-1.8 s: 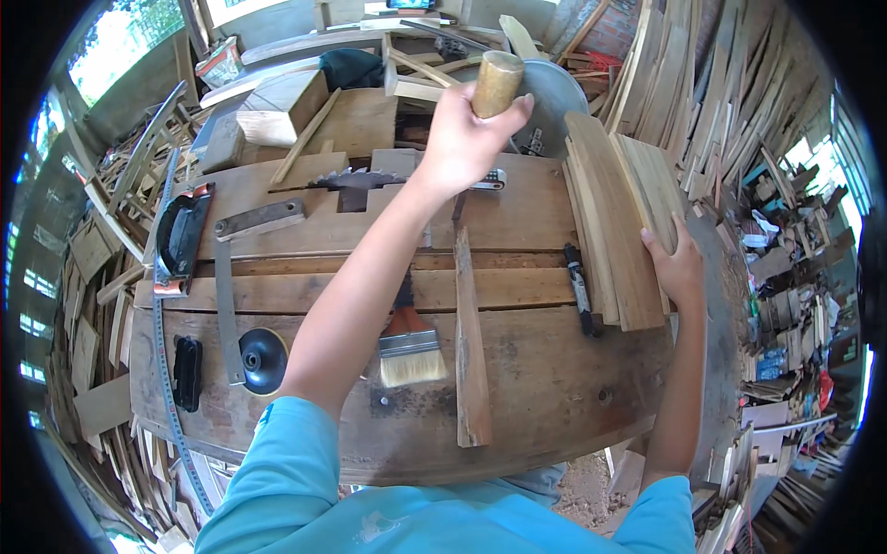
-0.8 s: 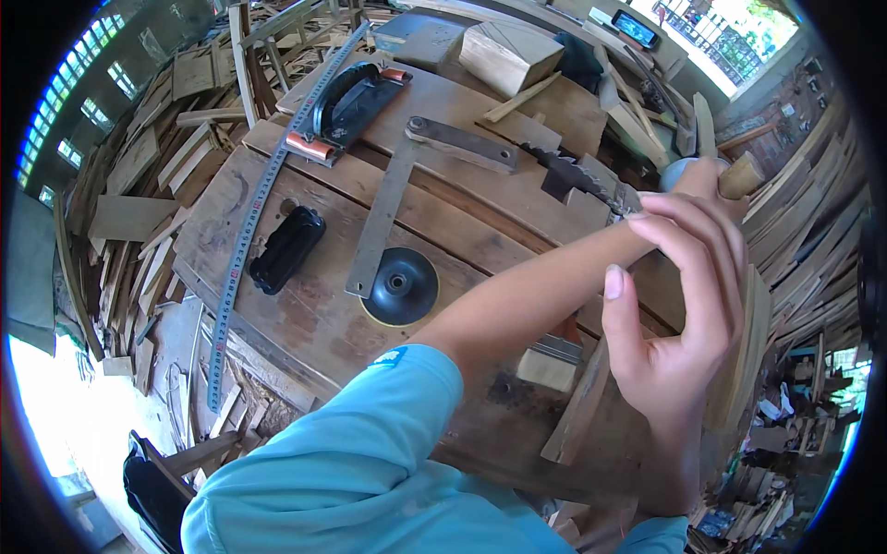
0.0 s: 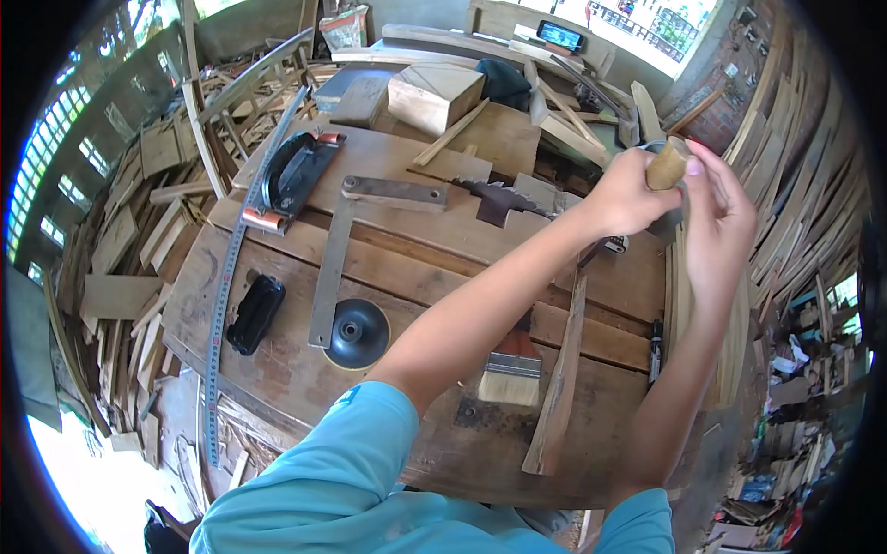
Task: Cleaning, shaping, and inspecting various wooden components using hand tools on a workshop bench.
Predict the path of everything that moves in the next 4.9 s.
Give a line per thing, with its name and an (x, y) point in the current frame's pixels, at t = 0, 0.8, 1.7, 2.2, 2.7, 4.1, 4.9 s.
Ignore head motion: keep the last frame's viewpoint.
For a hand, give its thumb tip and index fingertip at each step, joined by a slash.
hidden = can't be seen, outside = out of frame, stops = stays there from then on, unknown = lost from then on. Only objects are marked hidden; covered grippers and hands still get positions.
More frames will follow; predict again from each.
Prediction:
wooden-handled chisel: (660, 175) (655, 202) (653, 200) (658, 205) (660, 218) (675, 187) (670, 181)
flat rectangular wooden block with small holes: (360, 101) (360, 101) (360, 109) (361, 110) (545, 354) (572, 376) (530, 384)
left hand: (680, 200)/(668, 200) (358, 75)/(345, 53) (351, 103)/(334, 92) (296, 104)/(296, 90) (500, 415)/(516, 333) (704, 195)/(686, 166) (697, 194)/(678, 165)
right hand: (690, 159)/(691, 146) (675, 164)/(696, 159) (675, 168)/(695, 153) (670, 170)/(686, 153) (672, 178)/(689, 164) (674, 180)/(701, 155) (552, 415)/(522, 342)

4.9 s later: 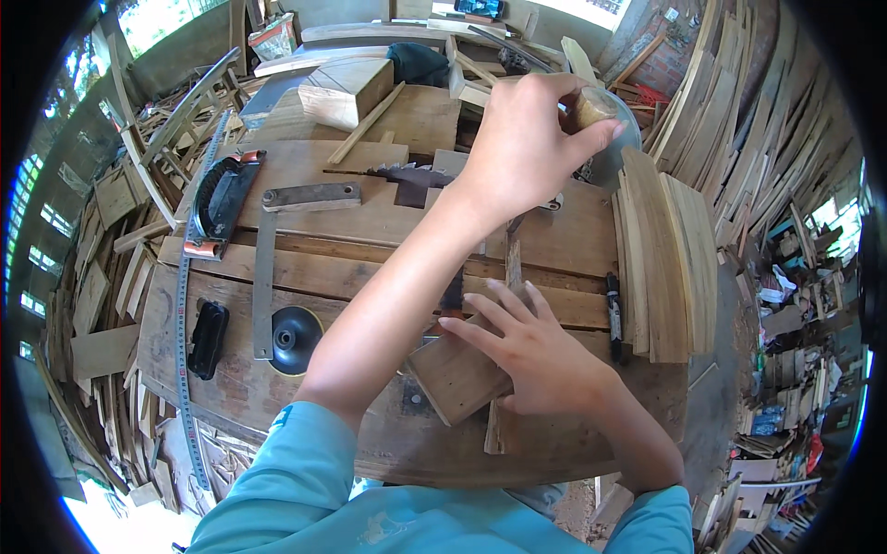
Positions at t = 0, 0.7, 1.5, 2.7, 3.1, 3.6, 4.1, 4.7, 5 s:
wooden-handled chisel: (579, 122) (571, 117) (558, 140) (592, 126) (591, 133) (615, 139) (605, 127) (572, 113) (531, 221)
flat rectangular wooden block with small holes: (471, 363) (510, 370) (491, 369) (529, 365) (707, 265) (750, 111) (638, 92) (604, 101) (574, 73)
left hand: (613, 129)/(588, 103) (606, 124)/(585, 103) (603, 122)/(588, 125) (629, 123)/(608, 141) (625, 134)/(611, 143) (637, 147)/(627, 149) (628, 138)/(614, 142) (604, 119)/(598, 118) (603, 121)/(603, 97)
right hand: (507, 390)/(455, 321) (516, 415)/(512, 327) (491, 414)/(504, 324) (534, 420)/(530, 347) (756, 293)/(720, 248) (765, 110)/(765, 60) (610, 52)/(617, 0) (599, 91)/(590, 26) (584, 120)/(604, 12)

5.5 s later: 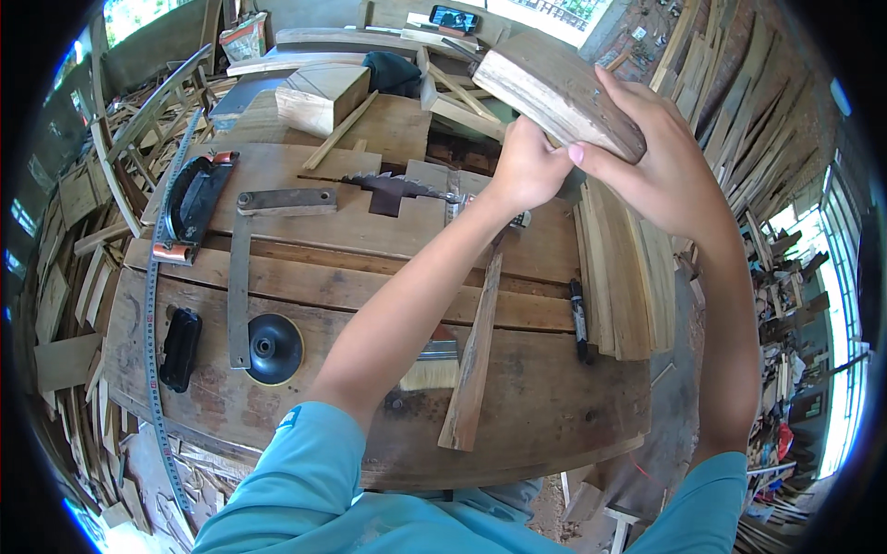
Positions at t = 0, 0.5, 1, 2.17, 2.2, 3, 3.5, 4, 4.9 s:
wooden-handled chisel: (500, 233) (560, 137) (558, 134) (555, 129) (553, 129) (547, 149) (547, 149) (495, 151) (527, 168)
flat rectangular wooden block with small holes: (560, 100) (573, 89) (576, 97) (613, 262) (597, 281) (519, 349) stops
left hand: (576, 140)/(576, 119) (586, 143)/(585, 127) (582, 137)/(583, 123) (581, 141)/(571, 146) (578, 140)/(569, 145) (586, 144)/(571, 154) (587, 142)/(571, 153) (516, 88)/(505, 101) (556, 118)/(549, 145)
right hand: (576, 150)/(610, 71) (585, 133)/(603, 69) (587, 130)/(609, 67) (608, 294)/(643, 235) (588, 315)/(627, 257) (507, 390)/(543, 338) stops

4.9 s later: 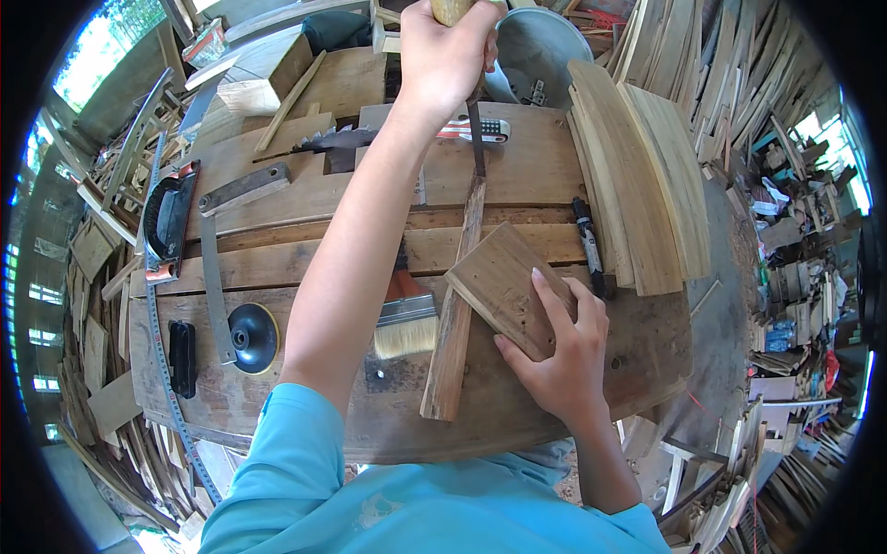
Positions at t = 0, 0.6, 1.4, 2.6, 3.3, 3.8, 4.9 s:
wooden-handled chisel: (468, 76) (517, 44) (535, 44) (546, 45) (556, 57) (568, 47) (553, 53)
flat rectangular wooden block with small holes: (512, 293) (513, 294) (615, 309) (586, 318) (714, 127) (571, 8) outside
left hand: (487, 10)/(486, 42) (561, 39)/(544, 57) (569, 51)/(563, 53) (590, 47)/(565, 63) (590, 63)/(574, 66) (594, 59)/(580, 56) (587, 61)/(569, 60)

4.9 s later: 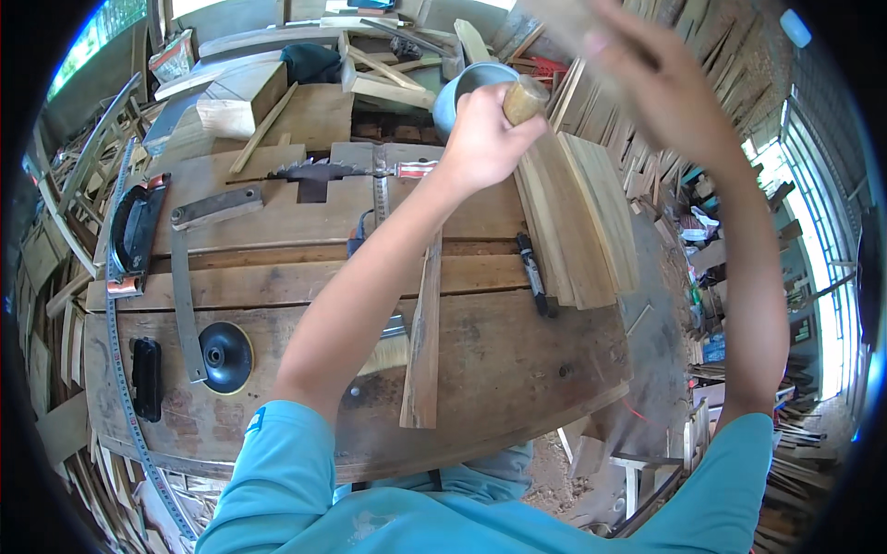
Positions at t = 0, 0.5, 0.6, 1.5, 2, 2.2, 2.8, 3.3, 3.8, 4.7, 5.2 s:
wooden-handled chisel: (516, 111) (519, 112) (516, 108) (523, 109) (511, 105) (510, 107) (444, 111) (465, 106) (487, 111) (510, 116) (510, 115)
flat rectangular wooden block with small holes: (599, 55) (577, 82) (601, 73) (539, 84) (658, 97) (556, 86) (522, 301) (466, 317) stops
left hand: (543, 118)/(527, 116) (538, 118)/(525, 118) (537, 117)/(522, 118) (544, 125)/(527, 126) (538, 121)/(525, 119) (537, 116)/(519, 120) (482, 72)/(474, 91) (508, 86)/(491, 107) (534, 97)/(517, 119) (556, 112)/(538, 124) (557, 111)/(544, 125)
right hand: (608, 36)/outside (586, 75)/(574, 30) (632, 43)/(616, 37) (490, 39)/outside (550, 23)/outside (516, 36)/outside (525, 348)/(518, 292) (474, 364)/(450, 323) stops

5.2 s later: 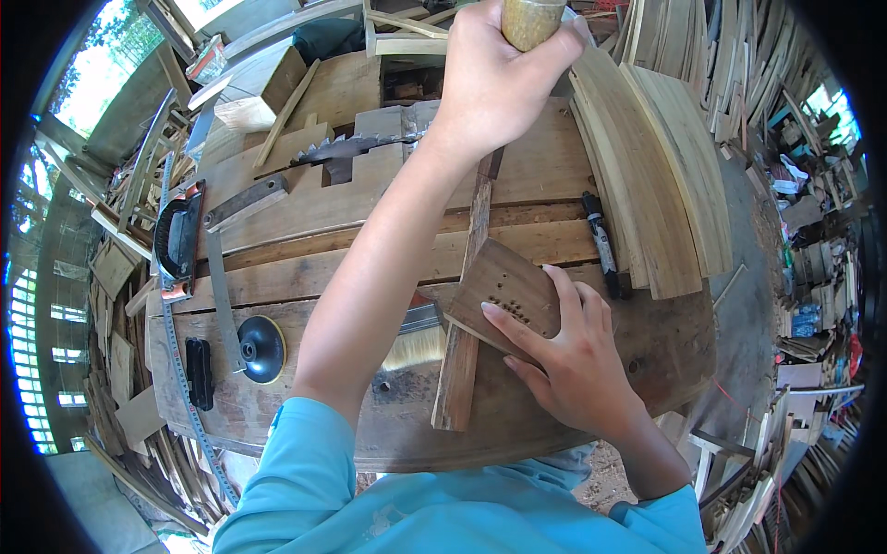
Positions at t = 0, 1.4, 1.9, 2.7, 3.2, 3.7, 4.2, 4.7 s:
wooden-handled chisel: (524, 42) (539, 47) (486, 50) (548, 45) (551, 36) (563, 53) (568, 45) (555, 39)
flat rectangular wooden block with small holes: (507, 305) (507, 304) (506, 304) (514, 304) (642, 281) outside outside outside
left hand: (588, 26)/(575, 48) (596, 42)/(577, 64) (529, 18)/(519, 48) (588, 51)/(578, 59) (585, 45)/(568, 53) (610, 49)/(594, 36) (601, 58)/(583, 58) (590, 44)/(580, 29)
right hand: (520, 358)/(488, 309) (522, 358)/(490, 312) (521, 358)/(491, 310) (522, 354)/(492, 308) (650, 345)/(672, 251) outside outside outside

